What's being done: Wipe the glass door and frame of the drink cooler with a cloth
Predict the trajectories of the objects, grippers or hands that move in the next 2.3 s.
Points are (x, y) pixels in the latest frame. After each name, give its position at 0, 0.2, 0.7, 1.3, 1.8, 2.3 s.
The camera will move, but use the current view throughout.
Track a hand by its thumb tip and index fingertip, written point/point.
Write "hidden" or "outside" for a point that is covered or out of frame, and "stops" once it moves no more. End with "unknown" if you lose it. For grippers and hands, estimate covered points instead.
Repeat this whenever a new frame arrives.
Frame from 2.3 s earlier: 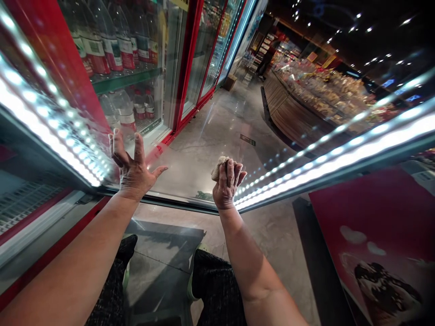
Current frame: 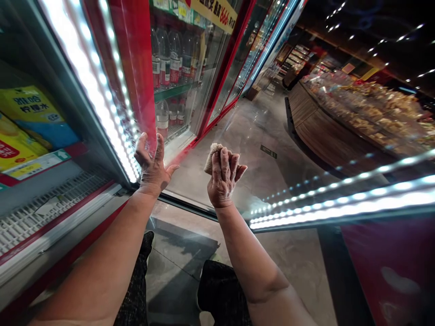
small beige cloth: (217, 159) (209, 163) (198, 153) (186, 146) (175, 147) (165, 143)
left hand: (178, 166)/(160, 136) (177, 165)/(160, 136) (179, 163)/(143, 138) (178, 164)/(139, 144) (173, 165)/(137, 147) (170, 167)/(141, 154)
right hand: (218, 174)/(210, 156) (212, 175)/(201, 155) (202, 166)/(189, 148) (188, 158)/(174, 140) (174, 158)/(160, 144) (164, 155)/(149, 145)

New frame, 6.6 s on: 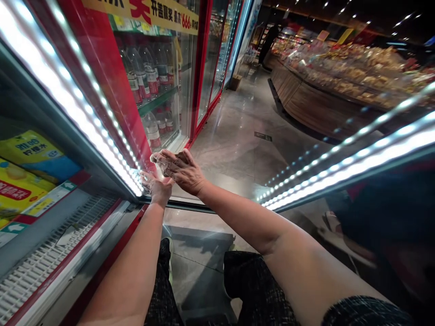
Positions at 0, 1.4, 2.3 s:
small beige cloth: (167, 162) (219, 171) (243, 170)
left hand: (176, 177)/(150, 170) (178, 176)/(139, 172) (179, 174)/(141, 169)
right hand: (170, 173)/(155, 166) (220, 177)/(209, 168) (239, 172)/(234, 168)

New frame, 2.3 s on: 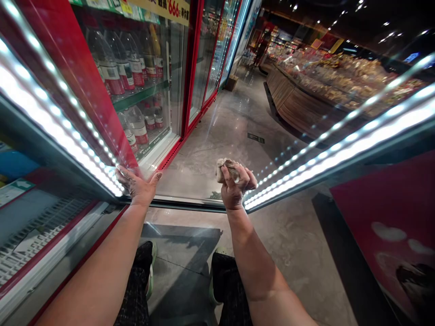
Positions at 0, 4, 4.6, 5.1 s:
small beige cloth: (228, 171) (250, 185) (249, 183) (247, 179)
right hand: (224, 174)/(219, 169) (251, 177)/(254, 174) (243, 186)/(250, 179) (242, 182)/(249, 175)

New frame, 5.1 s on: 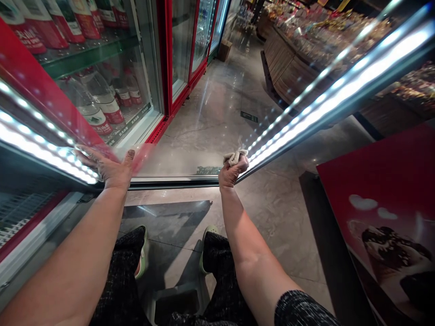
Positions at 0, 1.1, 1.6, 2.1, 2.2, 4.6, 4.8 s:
small beige cloth: (235, 159) (231, 159) (227, 156) (217, 156) (203, 159) (165, 157) (161, 159)
right hand: (230, 162)/(238, 154) (227, 161)/(233, 154) (223, 159)/(226, 153) (216, 159)/(217, 151) (206, 161)/(205, 154) (169, 161)/(159, 153) (165, 162)/(155, 155)

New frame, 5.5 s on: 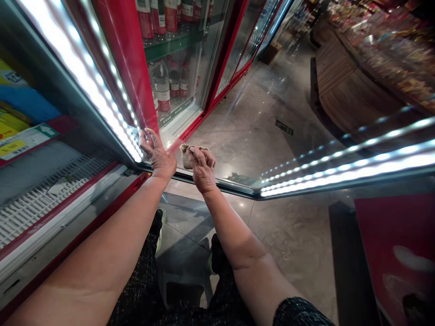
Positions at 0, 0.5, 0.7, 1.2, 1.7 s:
small beige cloth: (191, 157) (187, 149) (178, 141) (170, 143) (161, 146)
left hand: (171, 155)/(150, 126) (163, 151)/(150, 128) (156, 148)/(151, 129) (137, 140)/(145, 128) (130, 128)/(130, 112)
right hand: (195, 159)/(188, 148) (185, 154)/(177, 142) (177, 148)/(166, 136) (168, 146)/(158, 138) (157, 150)/(149, 142)

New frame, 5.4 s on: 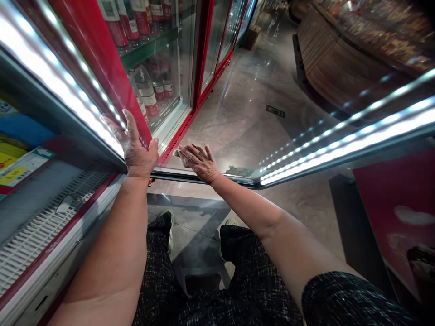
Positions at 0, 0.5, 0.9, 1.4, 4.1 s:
small beige cloth: (188, 156) (208, 155) (215, 158) (222, 158) hidden
left hand: (160, 142)/(127, 107) (169, 137)/(134, 109) (167, 137)/(145, 125) (168, 136)/(150, 134) (165, 139)/(131, 108)
right hand: (191, 163)/(178, 154) (209, 161)/(199, 152) (215, 162)/(207, 157) (222, 160)/(216, 156) unknown

